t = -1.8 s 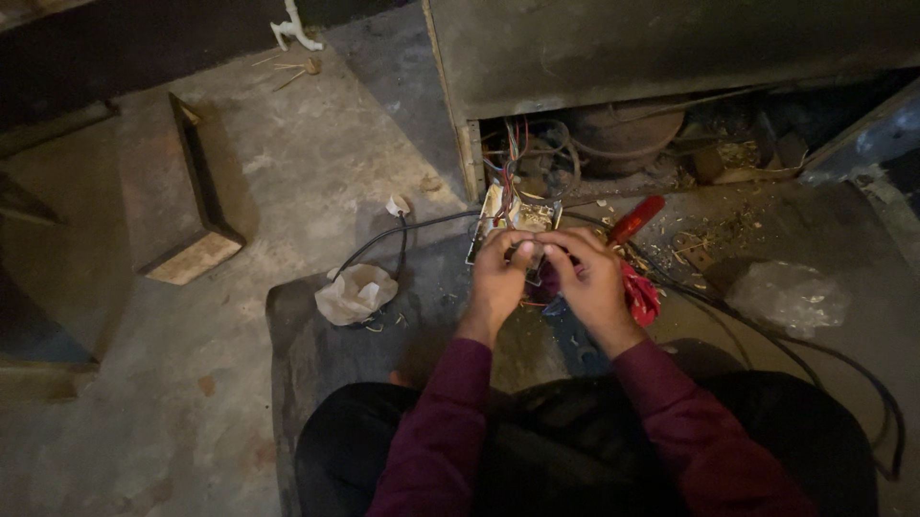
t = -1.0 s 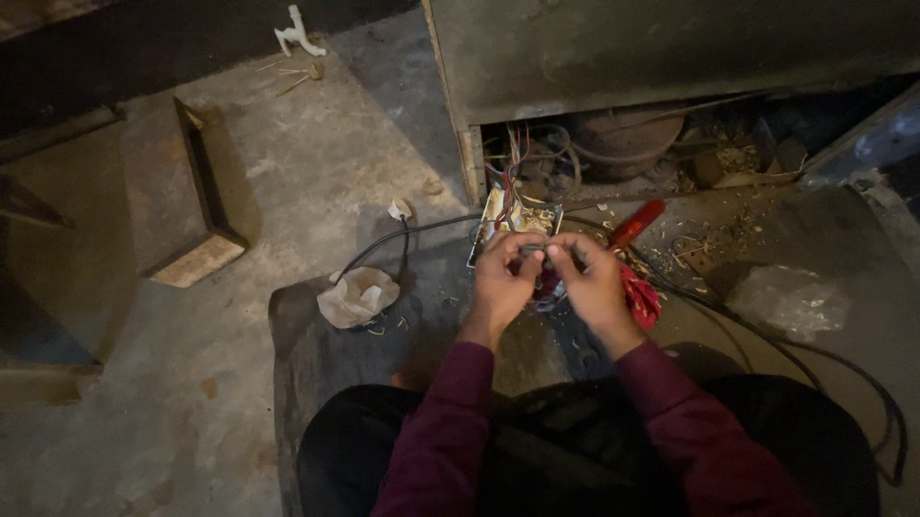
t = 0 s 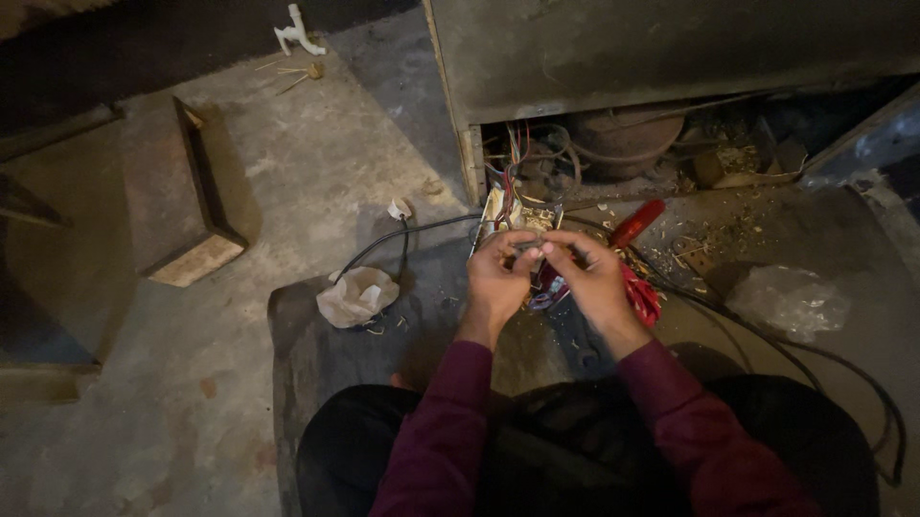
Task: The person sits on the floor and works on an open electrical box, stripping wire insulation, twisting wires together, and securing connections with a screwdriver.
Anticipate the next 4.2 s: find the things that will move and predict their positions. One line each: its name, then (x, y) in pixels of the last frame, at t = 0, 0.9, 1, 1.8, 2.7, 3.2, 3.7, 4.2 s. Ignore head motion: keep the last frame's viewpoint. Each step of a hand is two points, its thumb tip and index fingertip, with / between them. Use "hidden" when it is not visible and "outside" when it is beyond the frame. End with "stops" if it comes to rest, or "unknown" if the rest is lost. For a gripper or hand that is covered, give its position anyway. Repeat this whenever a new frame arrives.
left hand: (537, 250)/(532, 234) (522, 244)/(524, 235) (523, 250)/(524, 238) (524, 251)/(532, 246) (531, 258)/(538, 265) (528, 263)/(534, 261) (492, 284)/(522, 243) (491, 264)/(502, 244)
right hand: (546, 249)/(543, 236) (544, 266)/(538, 264) (546, 265)/(540, 260) (541, 263)/(523, 274) (544, 270)/(532, 286) (542, 276)/(529, 291) (540, 278)/(528, 295) (539, 289)/(529, 300)

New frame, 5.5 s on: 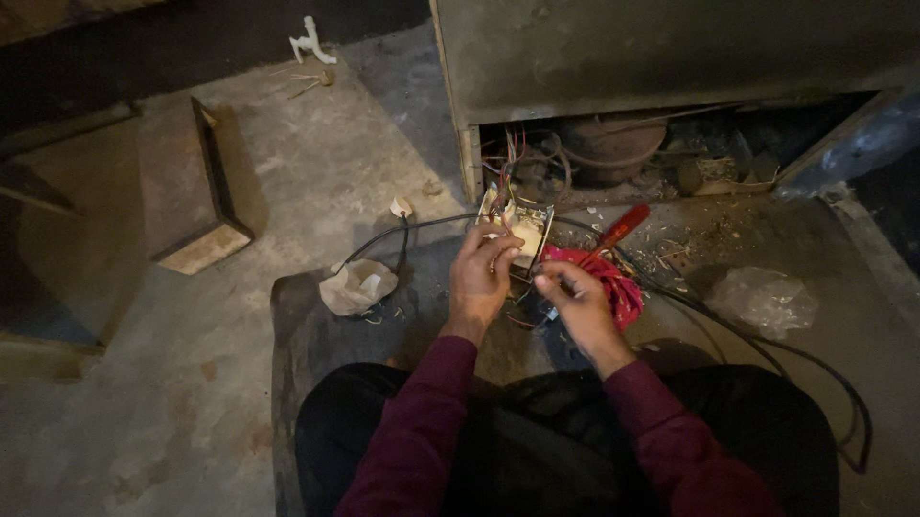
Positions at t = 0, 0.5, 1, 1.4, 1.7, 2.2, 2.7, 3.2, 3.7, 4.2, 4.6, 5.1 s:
left hand: (515, 250)/(519, 240) (514, 245)/(518, 240) (520, 251)/(519, 242) (521, 254)/(524, 241) (517, 255)/(525, 241) (517, 254)/(522, 238) (520, 254)/(526, 241) (520, 251)/(523, 241) (518, 253)/(515, 249) (523, 260)/(521, 257) stops
right hand: (539, 280)/(537, 270) (548, 274)/(552, 249) (539, 264)/(541, 244) (537, 255)/(537, 239) (545, 248)/(539, 235) (540, 257)/(533, 242) (539, 254)/(534, 240) (540, 254)/(529, 242) (533, 262)/(524, 254) (535, 265)/(526, 260) stops

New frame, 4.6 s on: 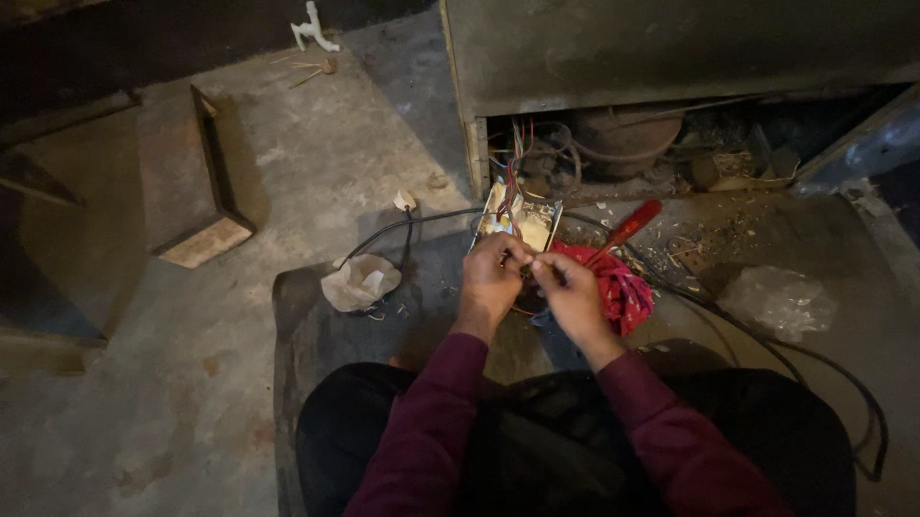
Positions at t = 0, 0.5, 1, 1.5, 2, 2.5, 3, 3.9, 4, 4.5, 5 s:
right hand: (535, 266)/(528, 261) (541, 262)/(535, 261) (557, 249)/(544, 250) (558, 248)/(548, 249) (561, 247)/(549, 250) (564, 247)/(551, 251) (567, 243)/(554, 249) (568, 240)/(562, 244) (567, 241)/(562, 242) (533, 264)/(533, 255) (544, 259)/(547, 250)

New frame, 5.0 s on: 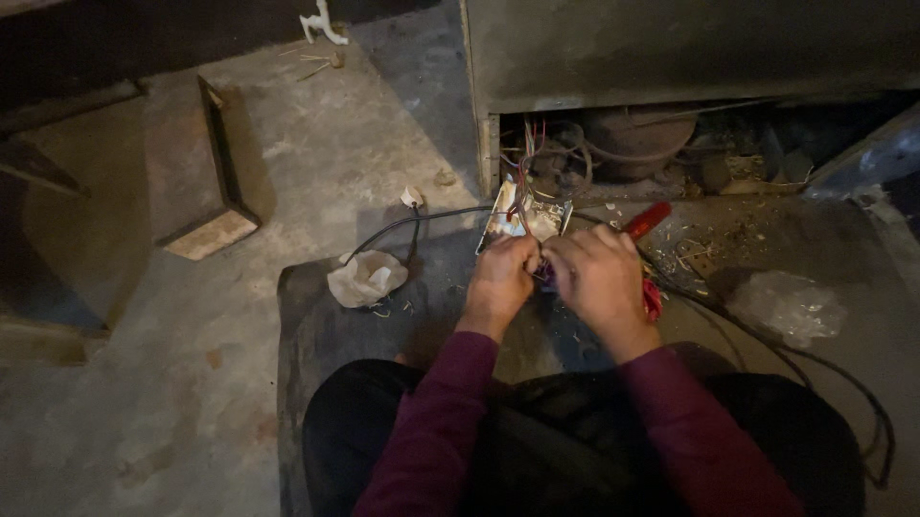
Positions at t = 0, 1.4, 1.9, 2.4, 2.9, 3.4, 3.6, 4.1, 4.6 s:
right hand: (552, 254)/(556, 245) (545, 268)/(553, 257) (564, 256)/(561, 269) (552, 256)/(542, 252) (551, 262)/(555, 245) (548, 261)/(551, 257) (555, 255)/(552, 263) (554, 257)/(558, 243) (562, 258)/(555, 263)

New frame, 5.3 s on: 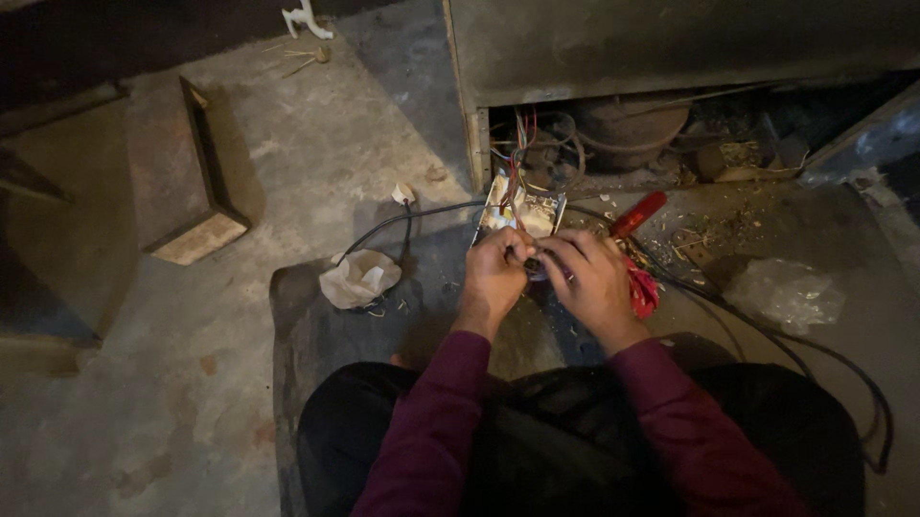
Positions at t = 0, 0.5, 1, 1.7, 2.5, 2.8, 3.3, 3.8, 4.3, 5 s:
left hand: (515, 254)/(520, 254) (528, 254)/(533, 250) (533, 248)/(519, 222) (534, 256)/(529, 243) (526, 248)/(517, 238) (532, 249)/(521, 240) (532, 251)/(521, 249) (526, 249)/(515, 248) (537, 250)/(527, 250) (524, 246)/(514, 246)
right hand: (542, 260)/(544, 241) (549, 252)/(549, 242) (547, 253)/(547, 255) (546, 257)/(541, 271) (534, 266)/(539, 243) (540, 255)/(546, 249) (549, 249)/(544, 271) (533, 264)/(539, 246) (548, 250)/(540, 251) (539, 262)/(540, 242)

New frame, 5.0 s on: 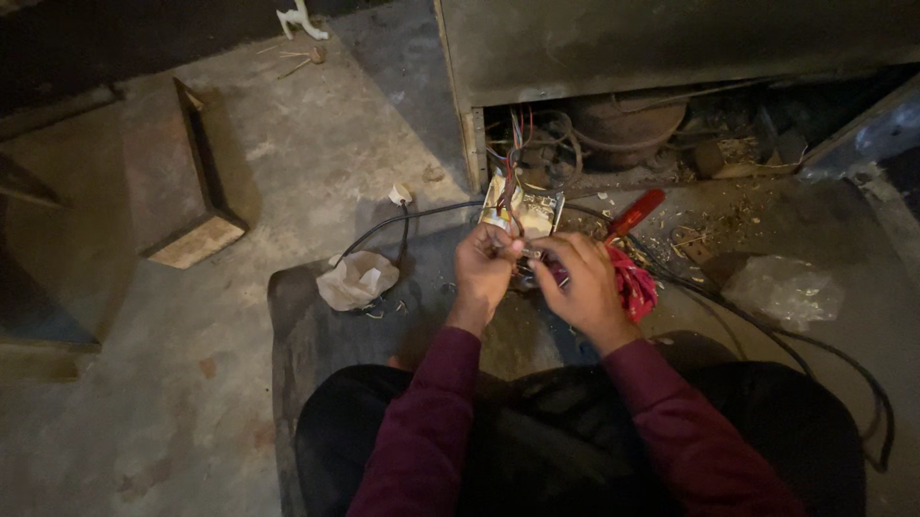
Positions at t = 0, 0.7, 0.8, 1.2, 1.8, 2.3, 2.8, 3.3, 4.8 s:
bundle of colored electrical wires: (510, 207) (513, 208) (512, 207) (510, 206) (512, 207) (516, 211) (514, 210) (511, 180) (511, 180)
left hand: (521, 244)/(511, 245) (529, 249)/(519, 251) (528, 249)/(518, 249) (523, 241)/(513, 243) (527, 251)/(525, 241) (523, 266)/(519, 246) (520, 257)/(521, 243) (493, 260)/(487, 245) (455, 249)/(457, 239)
right hand: (536, 261)/(538, 241) (545, 255)/(540, 267) (547, 254)/(538, 269) (545, 261)/(542, 240) (544, 254)/(546, 245) (548, 257)/(536, 267) (555, 248)/(537, 267) (574, 257)/(574, 254) (598, 266)/(618, 246)

